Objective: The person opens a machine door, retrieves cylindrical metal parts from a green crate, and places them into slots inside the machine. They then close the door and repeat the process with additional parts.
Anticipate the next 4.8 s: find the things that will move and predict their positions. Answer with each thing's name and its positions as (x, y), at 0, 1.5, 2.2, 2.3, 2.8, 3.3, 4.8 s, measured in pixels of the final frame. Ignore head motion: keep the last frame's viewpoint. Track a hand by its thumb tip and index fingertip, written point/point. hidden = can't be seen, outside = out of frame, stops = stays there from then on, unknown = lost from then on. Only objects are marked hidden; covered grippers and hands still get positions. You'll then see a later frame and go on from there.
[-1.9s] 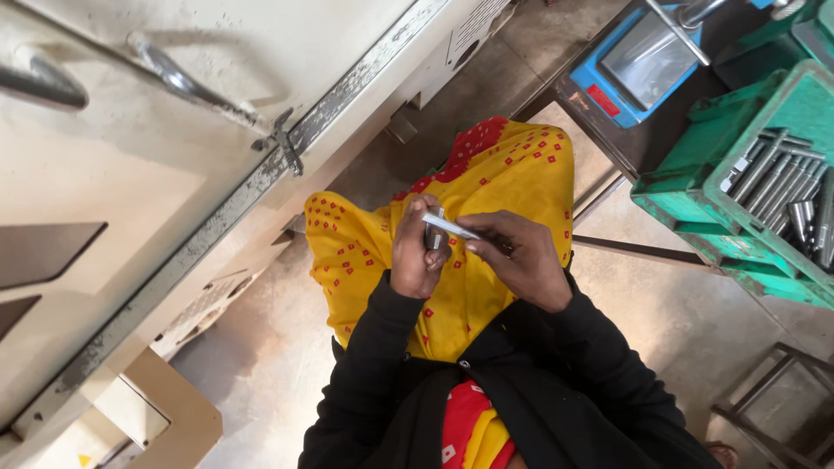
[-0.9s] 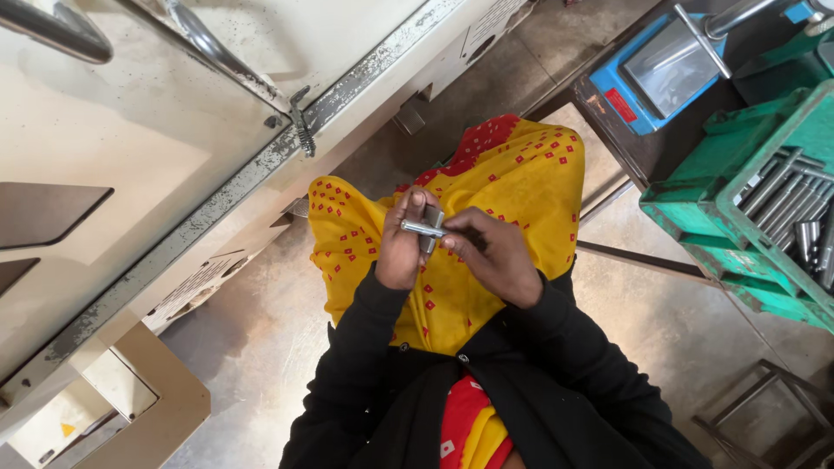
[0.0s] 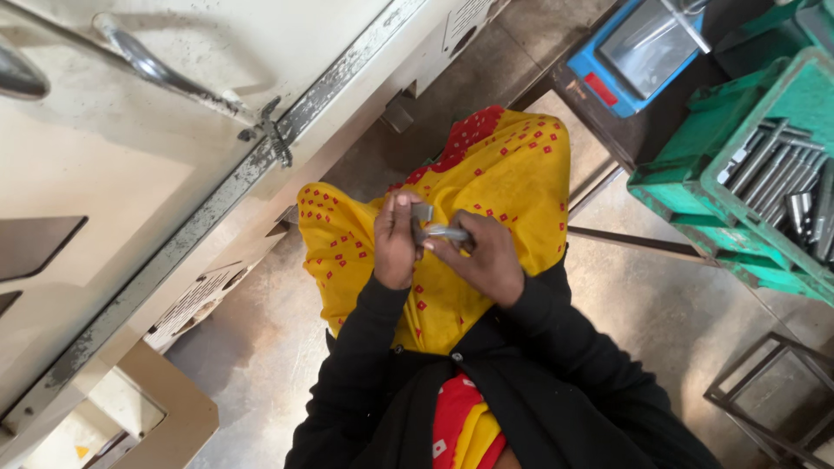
machined steel shaft: (448, 233) (799, 175) (731, 141) (763, 137) (487, 198) (445, 223) (492, 258)
square slotted metal gauge: (421, 224) (758, 185) (763, 192) (763, 193) (767, 199) stops
dark metal snap gauge: hidden (697, 169) (697, 169) (648, 182) (454, 232) (449, 230) (431, 244)
left hand: (400, 195)/(421, 205) (485, 226)/(497, 214) (455, 236)/(463, 230) (455, 235)/(463, 228) (451, 205)/(471, 208) (435, 204)/(458, 212) (417, 213)/(436, 219)
right hand: (428, 246)/(448, 231) (770, 191)/(780, 200) (702, 159)/(731, 147) (728, 155)/(759, 145) (495, 224)/(494, 197) (469, 240)/(469, 225) (478, 253)/(488, 244)

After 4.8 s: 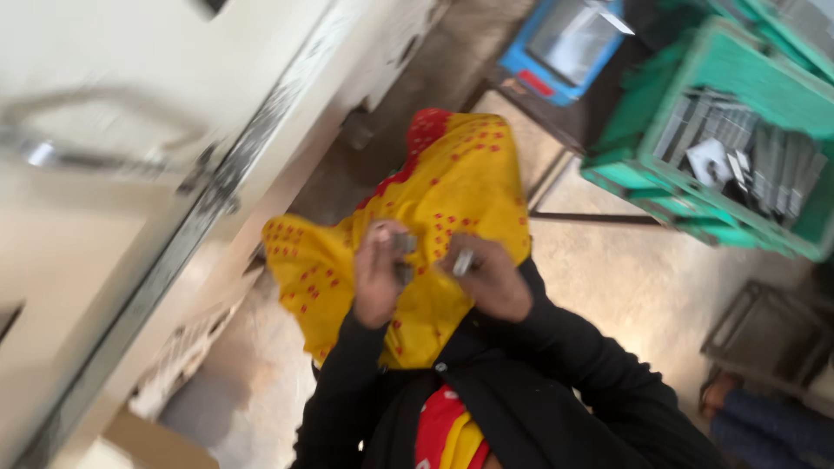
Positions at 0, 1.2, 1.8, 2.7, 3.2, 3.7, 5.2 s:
dark metal snap gauge: (405, 257) (387, 255) (386, 254) (374, 260) (389, 259) (443, 253) (685, 136)
plain steel rod: hidden hidden hidden (745, 125) (770, 108) (531, 215) (369, 257)
plain steel rod: hidden hidden hidden (761, 129) (777, 115) (542, 223) (381, 255)
left hand: (381, 232)/(401, 233) (364, 234)/(379, 238) (365, 232)/(380, 237) (355, 238)/(371, 240) (371, 241)/(384, 242) (421, 240)/(441, 236) (373, 244)/(382, 237)

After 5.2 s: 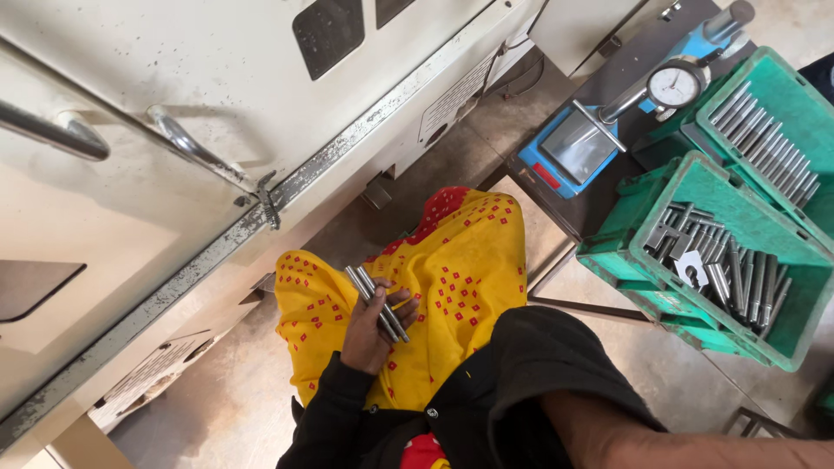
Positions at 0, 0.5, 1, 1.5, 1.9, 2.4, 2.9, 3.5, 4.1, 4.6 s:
plain steel rod: (371, 304) (370, 307) (335, 308) (311, 328) (356, 263) (379, 268) (378, 292) (363, 302) (387, 304) (378, 296)
plain steel rod: (383, 304) (382, 306) (345, 305) (321, 325) (368, 260) (386, 262) (387, 286) (369, 290) (396, 298) (386, 285)
dark red cloth: hidden hidden hidden hidden (405, 223) (419, 264) (424, 261) (573, 152) (411, 289) (417, 295)
left hand: (378, 292)/(387, 287) (378, 293)/(386, 289) (339, 298)/(344, 289) (316, 311)/(321, 305) (371, 262)/(377, 235) (402, 263)/(402, 238) (384, 275)/(390, 246) (364, 279)/(373, 264) (387, 288)/(403, 276) (372, 267)/(393, 243)
right hand: outside outside (508, 116)/(502, 103) outside (467, 234)/(433, 239) (422, 215)/(410, 203) (447, 256)/(437, 225) (561, 158)/(583, 139) (421, 306)/(401, 287) (405, 322)/(403, 312)

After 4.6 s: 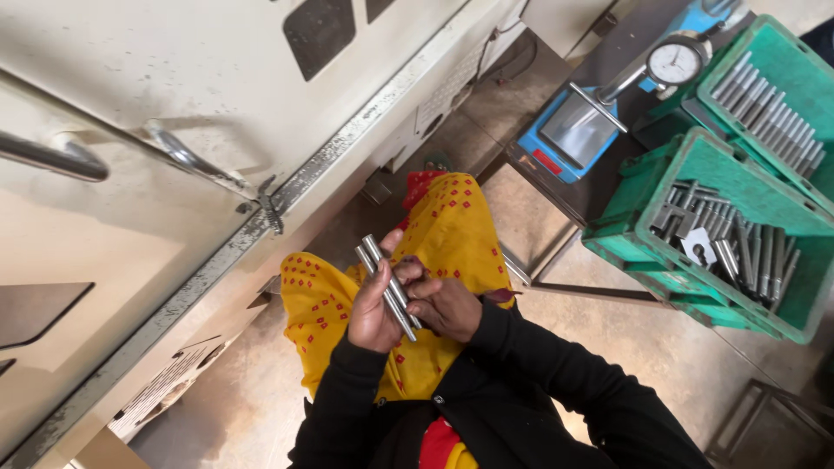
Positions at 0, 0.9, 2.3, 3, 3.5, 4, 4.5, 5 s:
plain steel rod: (386, 293) (391, 318) (364, 325) (354, 332) (353, 329) (362, 325) (352, 311) (327, 294)
plain steel rod: (392, 281) (393, 302) (365, 311) (355, 319) (354, 316) (363, 313) (352, 300) (326, 280)
dark red cloth: (424, 289) (516, 177) (589, 167) (592, 165) (608, 166) (607, 168) (617, 165) (575, 192)
left hand: (377, 265)/(397, 239) (377, 288)/(389, 282) (362, 300)/(369, 296) (349, 307)/(356, 301) (349, 305)/(357, 301) (360, 303)/(368, 296) (346, 295)/(350, 281) (312, 283)/(316, 272)
right hand: (414, 316)/(411, 307) (533, 153)/(553, 131) (584, 173)/(617, 140) (607, 145)/(631, 118) (568, 190)/(576, 184) (567, 193)/(579, 191) (575, 204)/(574, 190) (357, 309)/(348, 275)

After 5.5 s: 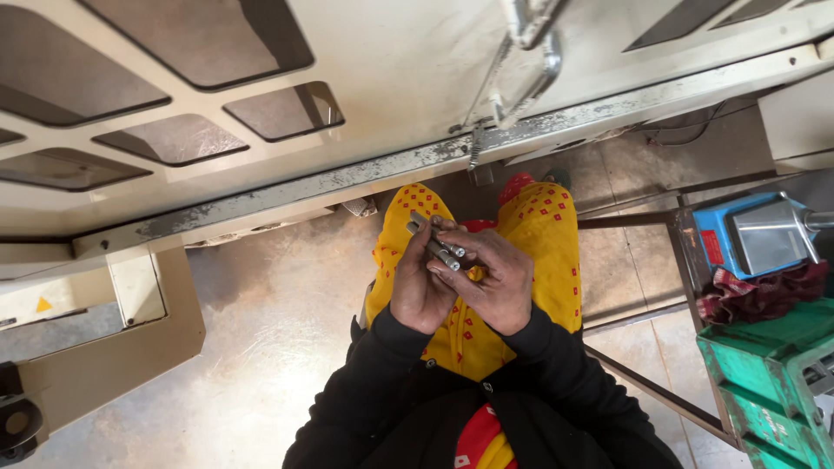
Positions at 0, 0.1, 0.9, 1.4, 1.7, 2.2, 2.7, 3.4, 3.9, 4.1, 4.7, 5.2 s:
plain steel rod: (433, 245) (417, 244) (388, 239) (497, 42) outside outside outside outside outside outside outside outside
plain steel rod: (447, 242) (434, 244) (604, 176) (529, 93) (536, 89) (560, 90) (528, 46) (519, 50) (521, 51) (523, 49) (540, 64) (555, 72)
cream sliding machine door with windows: (228, 72) (228, 72) (228, 72) (228, 72) outside outside outside outside outside outside outside outside
left hand: (421, 225)/(440, 225) (412, 227)/(430, 223) (394, 208)/(414, 205) (542, 5)/outside outside outside outside outside outside outside outside outside
right hand: (437, 268)/(449, 234) (439, 277)/(443, 245) (580, 172)/(582, 106) (539, 32)/outside (532, 43)/(547, 4) (556, 55)/outside (518, 26)/outside (505, 18)/(490, 31) (507, 18)/(492, 24) (509, 18)/(494, 27) (526, 45)/(515, 18) (538, 51)/(532, 34)

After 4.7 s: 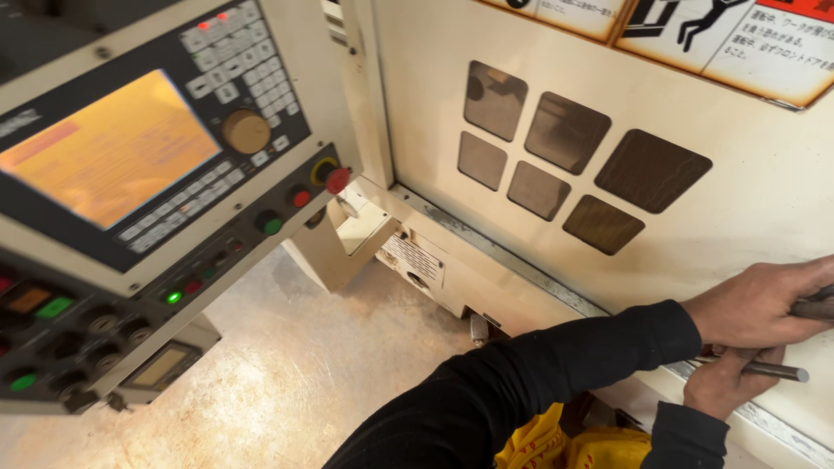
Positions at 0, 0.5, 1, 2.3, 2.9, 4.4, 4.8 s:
plain steel rod: (814, 309) (827, 338) (833, 348) (771, 325) (721, 297) (692, 283) (694, 286)
plain steel rod: (753, 366) (762, 386) (759, 391) (718, 380) (710, 374) stops
cream sliding machine door with windows: (606, 146) (607, 157) (602, 159) (570, 152) (549, 138) (530, 128) (531, 129)
left hand: outside outside outside (825, 332)/outside (781, 294)/(801, 271) (750, 275)/(766, 255) (753, 277)/(769, 254)
right hand: (753, 341)/(753, 323) (758, 356)/(758, 345) (756, 360)/(774, 350) (726, 354)/(719, 335) (720, 346)/(706, 329) stops

